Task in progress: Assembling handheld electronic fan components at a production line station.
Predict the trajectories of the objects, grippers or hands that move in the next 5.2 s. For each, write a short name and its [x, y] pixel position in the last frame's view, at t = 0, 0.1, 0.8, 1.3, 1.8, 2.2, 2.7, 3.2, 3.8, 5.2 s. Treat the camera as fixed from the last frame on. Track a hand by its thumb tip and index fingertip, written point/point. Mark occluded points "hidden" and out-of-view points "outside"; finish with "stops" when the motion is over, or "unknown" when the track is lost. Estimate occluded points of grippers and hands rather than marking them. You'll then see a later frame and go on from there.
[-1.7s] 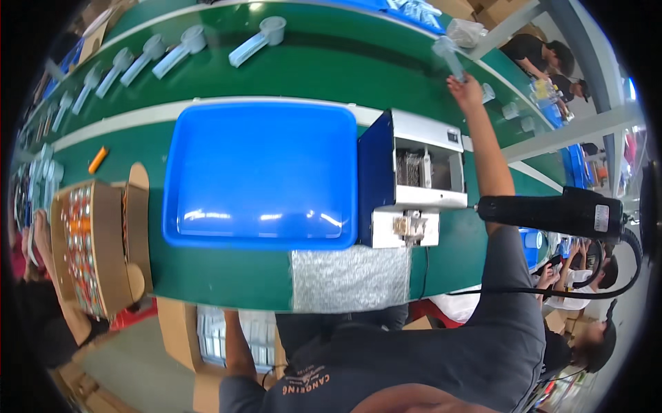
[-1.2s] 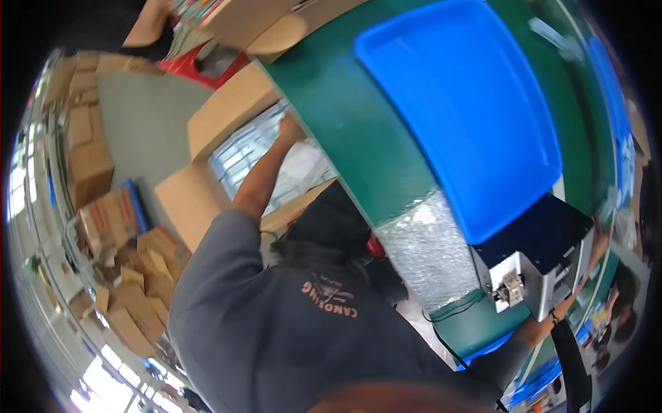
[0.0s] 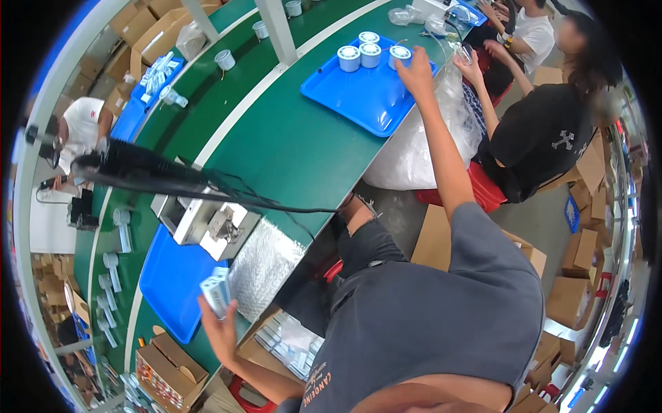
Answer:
round light blue fan head: [399, 57] [397, 54] [290, 268] [281, 278] [285, 256] [275, 247] [281, 238] [281, 238] [283, 235] [228, 55]
light blue fan handle: [214, 296] [224, 292] [210, 295] [228, 271] [239, 263] [276, 218] [284, 209] [288, 211] [273, 206] [255, 33]
light blue fan handle: [222, 283] [231, 278] [228, 281] [228, 281] [228, 281] [228, 281] [228, 281] [228, 281] [228, 281] [247, 264]
left hand: [228, 300]/[208, 288] [239, 298]/[218, 289] [217, 299]/[203, 299] [220, 278]/[225, 266] [247, 264]/[231, 255] [290, 235]/[252, 229] [299, 238]/[265, 223] [298, 241]/[268, 223] [295, 233]/[266, 227] [267, 281]/[258, 280]
right hand: [397, 60]/[411, 47] [388, 58]/[402, 43] [304, 281]/[271, 261] [287, 289]/[259, 272] [289, 273]/[266, 243] [296, 240]/[272, 207] [282, 229]/[263, 211] [285, 230]/[265, 215] [291, 233]/[282, 215] [250, 34]/[246, 39]

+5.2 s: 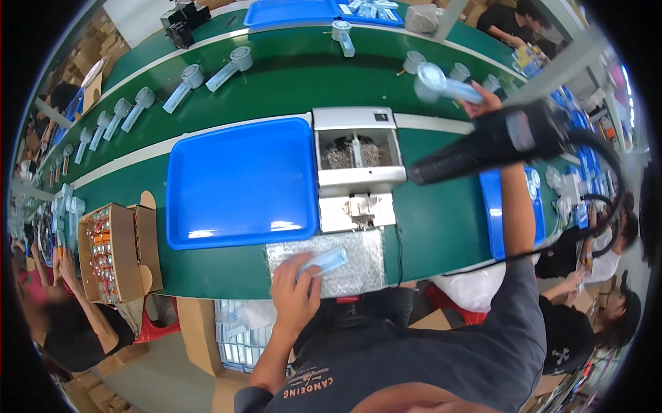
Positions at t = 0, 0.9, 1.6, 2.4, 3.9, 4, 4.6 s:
round light blue fan head: [429, 82] [355, 42] stops
light blue fan handle: [462, 92] [357, 57] stops
light blue fan handle: [323, 263] [346, 328] [292, 243] [333, 232] [333, 207] [335, 203] [422, 275]
round light blue fan head: [414, 62] [395, 80] [364, 297] [337, 260] [329, 239] [329, 236] [387, 305]
left hand: [306, 284]/[302, 278] [359, 353]/[364, 311] [313, 267]/[296, 241] [351, 267]/[324, 235] [354, 265]/[340, 237] [354, 264]/[341, 237] [379, 335]/[385, 318]
right hand: [456, 86]/[446, 84] [396, 83]/[389, 68] [373, 285]/[365, 277] [351, 275]/[366, 249] [365, 264]/[371, 248] [361, 266]/[366, 252] [411, 312]/[402, 280]

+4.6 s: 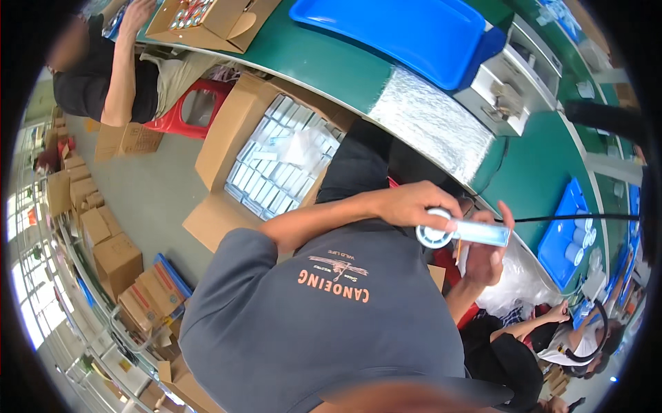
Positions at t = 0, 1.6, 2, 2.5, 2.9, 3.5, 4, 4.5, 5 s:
light blue fan handle: [480, 232] [567, 31] stops
round light blue fan head: [435, 228] [571, 26] stops
round light blue fan head: hidden hidden hidden [486, 168] [483, 149] [485, 152] [484, 159] stops
light blue fan handle: hidden hidden [278, 162] [411, 86] [424, 69] [485, 111] [500, 146] [513, 159] [510, 165]
light blue fan handle: hidden hidden [290, 168] [438, 99] [450, 99] stops
left hand: [451, 231]/[459, 224] [259, 99]/[259, 89] [280, 175]/[282, 167] [399, 93]/[414, 77] [424, 91]/[425, 59] [491, 132]/[491, 94] [478, 168]/[498, 138] [481, 173]/[504, 139] [484, 178]/[501, 148]
right hand: [486, 238]/[496, 205] [578, 88]/[584, 73] [613, 171]/[620, 168] [480, 168]/[494, 155] [475, 148]/[482, 140] [473, 143]/[478, 137] [489, 165]/[512, 143] [507, 168]/[524, 152] [504, 173]/[520, 154]

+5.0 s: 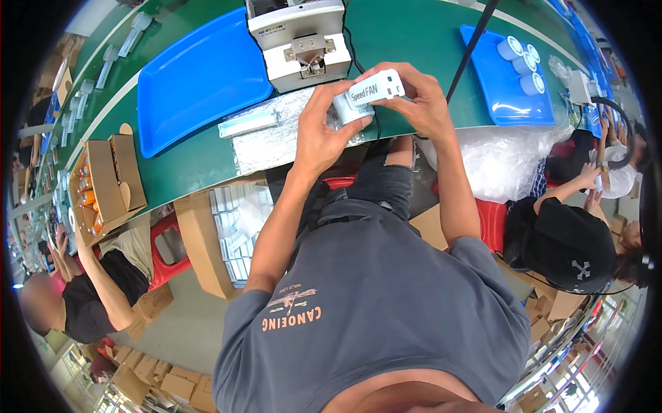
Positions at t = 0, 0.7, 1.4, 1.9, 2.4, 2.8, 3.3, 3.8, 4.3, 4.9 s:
round light blue fan head: [352, 107] [352, 126] [478, 200] outside hidden hidden hidden hidden hidden hidden
light blue fan handle: [374, 89] [361, 79] [495, 160] outside hidden hidden hidden hidden hidden hidden
round light blue fan head: hidden hidden hidden hidden hidden hidden [532, 84] [538, 95] [390, 96] [395, 112]
round light blue fan head: hidden hidden hidden hidden hidden hidden hidden hidden [369, 93] [406, 86]
left hand: [366, 122]/[353, 85] [366, 133]/[349, 102] [316, 138]/[297, 114] [283, 152]/[279, 141] [269, 180]/[262, 174] [245, 228]/[234, 218] [240, 231]/[231, 224] [246, 231]/[238, 223] [230, 235]/[215, 238] [219, 202]/[225, 178]
right hand: [375, 101]/[370, 72] [376, 120]/[380, 119] [492, 120]/[487, 140] outside outside [502, 56]/[494, 52] [537, 95]/[536, 89] [525, 91]/[548, 91] [370, 118]/[396, 80] [434, 93]/[383, 83]

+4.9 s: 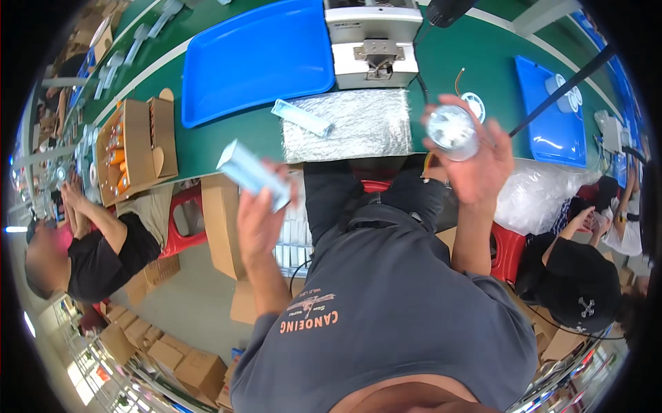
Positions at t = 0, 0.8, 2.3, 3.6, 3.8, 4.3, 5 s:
round light blue fan head: [452, 131] [403, 99] [401, 127] [398, 128] [392, 121] [394, 125] [395, 141]
light blue fan handle: [254, 174] [310, 107] [421, 104] [416, 106] [403, 93] [417, 100] [428, 113]
left hand: [259, 189]/[268, 165] [334, 106]/[322, 89] [416, 147]/[404, 95] [415, 142]/[400, 108] [413, 133]/[391, 105] [414, 134]/[397, 105] [416, 151]/[407, 119]
right hand: [493, 121]/[444, 100] [405, 106]/[425, 76] [421, 120]/[419, 90] [420, 123]/[428, 93] [414, 140]/[419, 116] [403, 134]/[412, 116] [442, 139]/[425, 136]

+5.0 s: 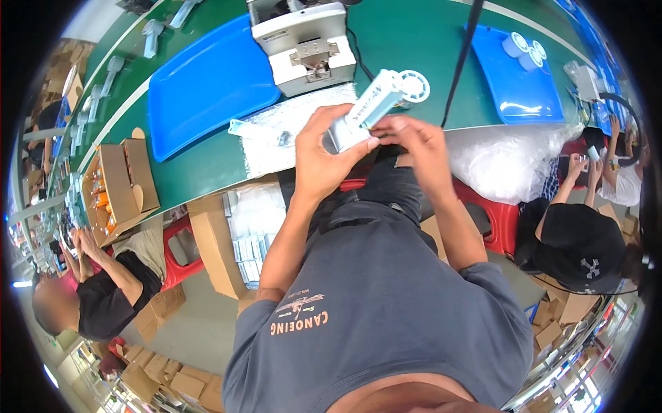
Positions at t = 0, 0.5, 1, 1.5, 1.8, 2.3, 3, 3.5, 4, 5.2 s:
light blue fan handle: [260, 133] [260, 133] [250, 142] [234, 166] [226, 169] [231, 158] [331, 230] [250, 106] [265, 104] [366, 96]
round light blue fan head: [350, 135] [394, 212] outside outside outside outside hidden hidden hidden hidden
light blue fan handle: [374, 100] [436, 184] outside outside outside outside hidden hidden hidden hidden
round light blue fan head: hidden hidden outside outside outside outside [523, 205] [324, 174] [332, 166] [338, 116]
left hand: [370, 140]/[355, 111] [394, 203]/[397, 166] [289, 151]/[279, 144] [243, 186]/[226, 176] [230, 188]/[213, 173] [207, 175]/[224, 158] [320, 259]/[342, 231] [254, 117]/[260, 96] [274, 117]/[275, 97] [366, 132]/[347, 89]
right hand: [396, 123]/[380, 124] [447, 159]/[443, 162] outside outside outside outside [547, 219]/[521, 177] [329, 180]/[308, 154] [332, 174]/[310, 150] [360, 111]/[365, 84]

